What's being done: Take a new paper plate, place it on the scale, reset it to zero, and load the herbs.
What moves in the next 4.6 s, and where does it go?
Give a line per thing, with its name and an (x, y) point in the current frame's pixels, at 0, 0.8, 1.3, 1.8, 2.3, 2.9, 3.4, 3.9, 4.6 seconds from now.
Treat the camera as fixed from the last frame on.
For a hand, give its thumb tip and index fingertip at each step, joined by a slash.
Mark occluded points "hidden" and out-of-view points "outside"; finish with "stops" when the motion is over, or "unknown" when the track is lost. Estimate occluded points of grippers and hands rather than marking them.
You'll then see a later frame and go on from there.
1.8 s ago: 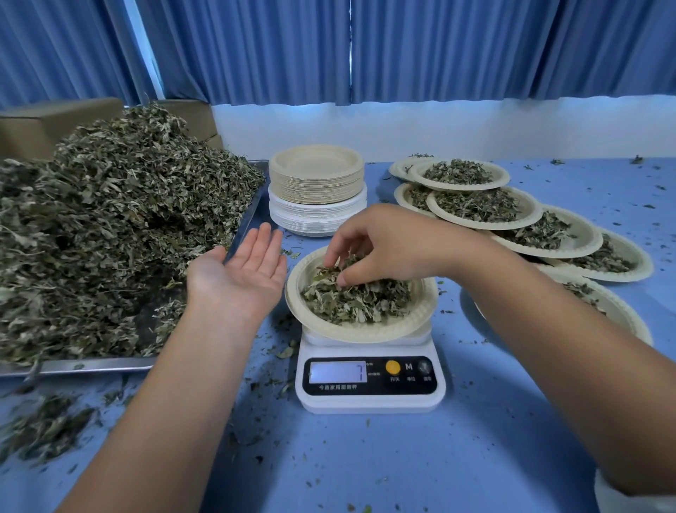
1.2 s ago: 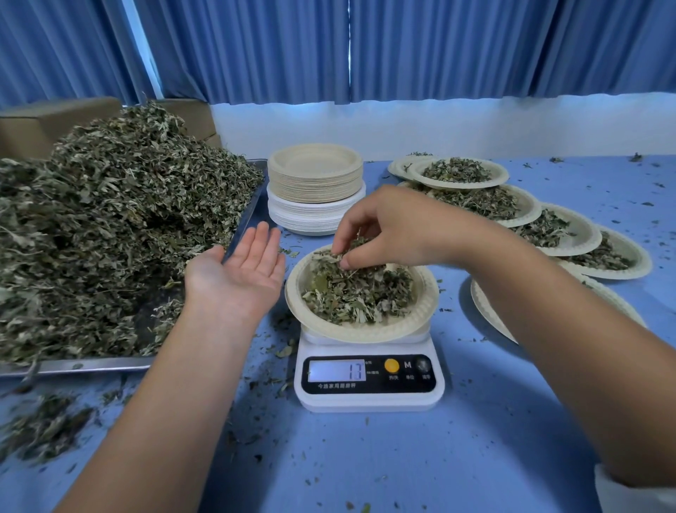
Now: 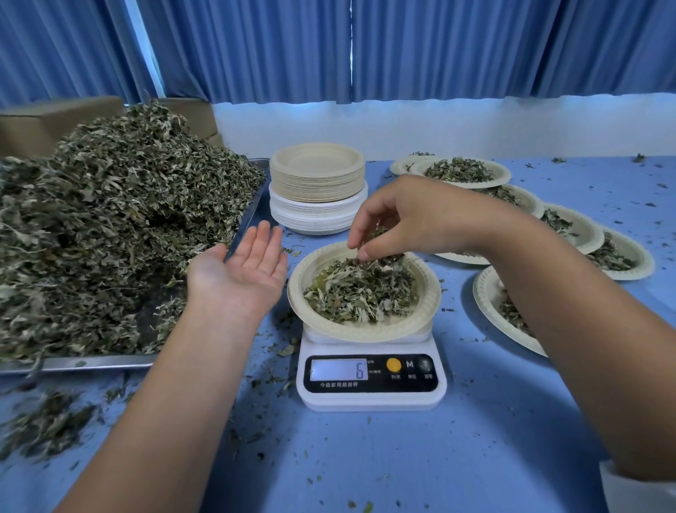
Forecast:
right hand: (352, 258)/(347, 249) (335, 259)/(336, 251) (353, 231)/(344, 228) (365, 231)/(349, 245) (358, 271)/(356, 271) (361, 253)/(360, 252) (364, 257)/(351, 247) (362, 232)/(359, 215) (356, 245)/(347, 236)

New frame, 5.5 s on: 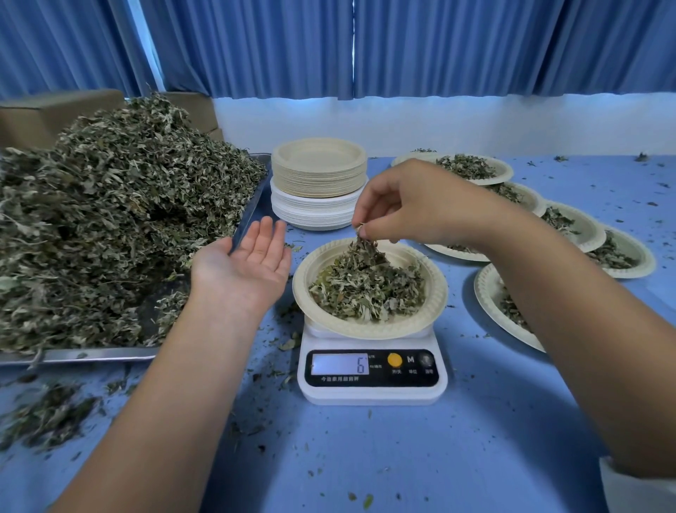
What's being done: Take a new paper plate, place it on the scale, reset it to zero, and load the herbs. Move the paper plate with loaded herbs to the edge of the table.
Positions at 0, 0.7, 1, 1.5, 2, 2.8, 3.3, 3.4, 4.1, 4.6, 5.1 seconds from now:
beige paper plate: (370, 288) (370, 288) (370, 288) (370, 288) (370, 288) (370, 288) (371, 285) (381, 282) (546, 270) (529, 287) (532, 286)
portion of dried herbs: (367, 283) (368, 287) (368, 287) (368, 287) (368, 287) (368, 287) (371, 284) (382, 280) (571, 268) (564, 285) (576, 284)
left hand: (234, 236)/(266, 216) (234, 236)/(265, 216) (233, 236)/(265, 216) (230, 238)/(264, 216) (218, 231)/(246, 209) (295, 233)/(304, 231) (306, 258)/(300, 276) (317, 253)/(318, 268) (489, 256)/(497, 257) (487, 266)/(492, 266) (495, 263)/(501, 259)
right hand: (361, 233)/(356, 230) (353, 239)/(344, 258) (356, 233)/(346, 250) (267, 206)/(259, 216) (205, 233)/(194, 241) (409, 228)/(408, 234) (428, 255)/(423, 264) (441, 251)/(435, 259) (601, 234)/(583, 240) (607, 258)/(583, 260) (605, 259)/(591, 261)

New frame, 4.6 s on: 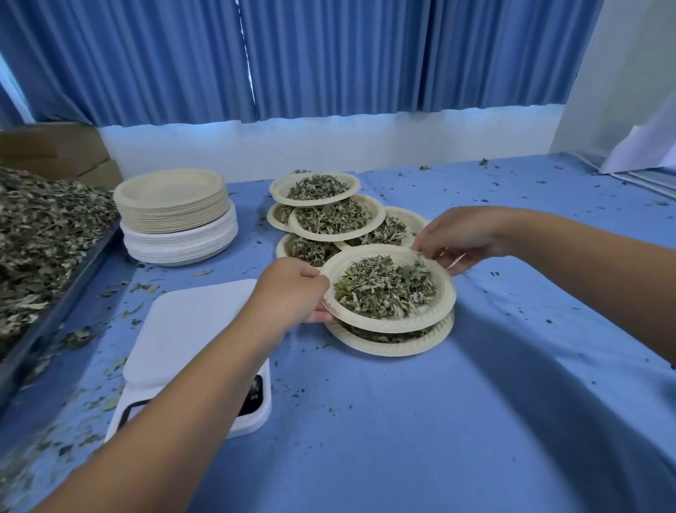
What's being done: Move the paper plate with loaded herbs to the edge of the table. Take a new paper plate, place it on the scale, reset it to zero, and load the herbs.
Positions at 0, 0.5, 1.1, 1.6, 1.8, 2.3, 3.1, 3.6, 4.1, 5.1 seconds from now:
beige paper plate: (387, 288) (392, 285) (344, 284) stops
beige paper plate: (169, 190) (169, 190) (169, 190) (169, 190) (169, 190) (156, 189) (161, 180) (163, 179) (110, 191) (158, 224)
left hand: (322, 280)/(328, 279) (327, 276)/(333, 271) (316, 254)/(321, 247) (210, 263)/(224, 262) (136, 275)/(146, 274) (95, 271)/(105, 272) (110, 269)/(118, 266) (109, 270)/(120, 267) (56, 223)/(70, 226) (149, 259)/(149, 259)
right hand: (424, 256)/(410, 259) (423, 257)/(417, 260) (380, 213)/(381, 221) (219, 251)/(217, 260) (177, 226)/(186, 231) (172, 203)/(186, 212) (196, 181)/(180, 179) (195, 187)/(187, 195) (125, 223)/(122, 218) (166, 265)/(162, 268)

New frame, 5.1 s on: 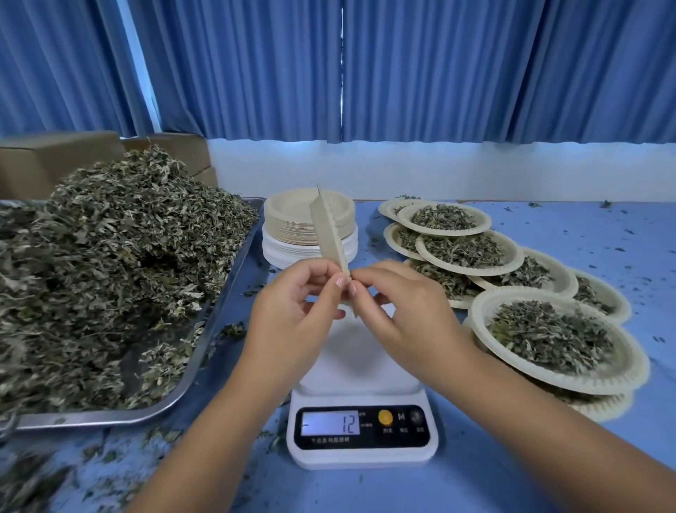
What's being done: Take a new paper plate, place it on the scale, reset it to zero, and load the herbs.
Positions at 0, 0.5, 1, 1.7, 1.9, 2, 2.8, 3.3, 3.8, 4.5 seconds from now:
beige paper plate: (332, 241) (333, 240) (347, 234) (347, 319) (348, 326) stops
beige paper plate: hidden hidden (329, 237) (258, 199) (292, 206) (295, 205) (309, 206) stops
left hand: (341, 276)/(352, 277) (341, 276)/(353, 276) (343, 278)/(349, 280) (246, 231)/(256, 230) (269, 222)/(281, 216) (278, 221)/(285, 221) (289, 241)/(293, 205) (285, 284)/(291, 262) (273, 295)/(285, 279) (271, 307)/(283, 316)
right hand: (354, 284)/(343, 285) (355, 282)/(343, 284) (356, 283)/(351, 277) (349, 361)/(356, 357) (356, 330)/(362, 341) (361, 323)/(365, 336) (361, 323)/(371, 339) (359, 321)/(368, 352) (350, 330)/(354, 363) (415, 463)/(457, 432)

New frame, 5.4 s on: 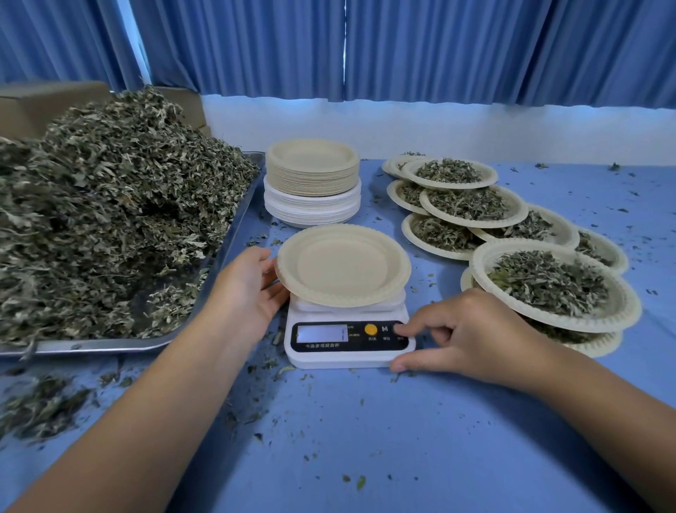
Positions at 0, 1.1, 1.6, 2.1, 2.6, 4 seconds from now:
clump of dried herbs: hidden hidden hidden hidden (184, 214) (180, 199)
left hand: (272, 251)/(285, 255) (253, 238)/(267, 242) (213, 230)/(252, 231) (175, 231)/(212, 234) (138, 255)/(166, 249) (133, 251)/(155, 230)
right hand: (400, 369)/(391, 335) (353, 222)/(352, 265) (186, 219)/(215, 229) (151, 215)/(155, 163) (162, 232)/(165, 204) (163, 208)/(163, 194)

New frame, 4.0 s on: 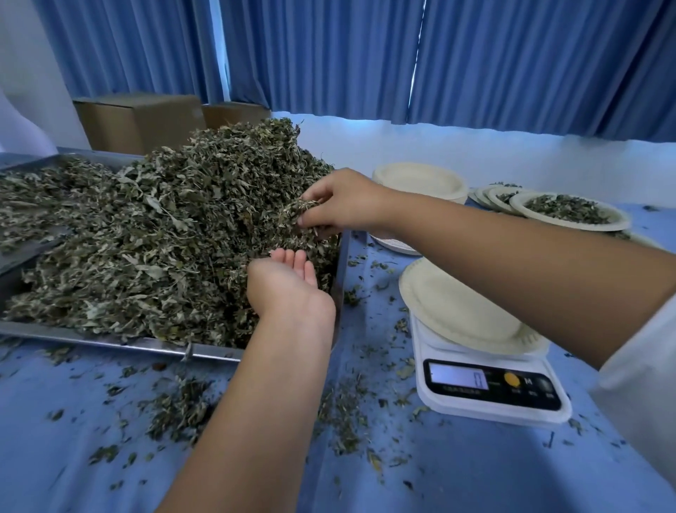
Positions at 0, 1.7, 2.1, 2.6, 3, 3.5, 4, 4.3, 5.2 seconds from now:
clump of dried herbs: (302, 215) (460, 311) (461, 307) (461, 307) (461, 307) (461, 307) (461, 307) (461, 307) hidden
clump of dried herbs: hidden hidden hidden hidden hidden (321, 210) (442, 222) (464, 261) (481, 302)
left hand: (267, 262)/(285, 243) (344, 251)/(373, 253) (342, 252)/(369, 254) unknown
right hand: (296, 224)/(295, 209) (454, 299)/(448, 298) (378, 233)/(372, 232) unknown

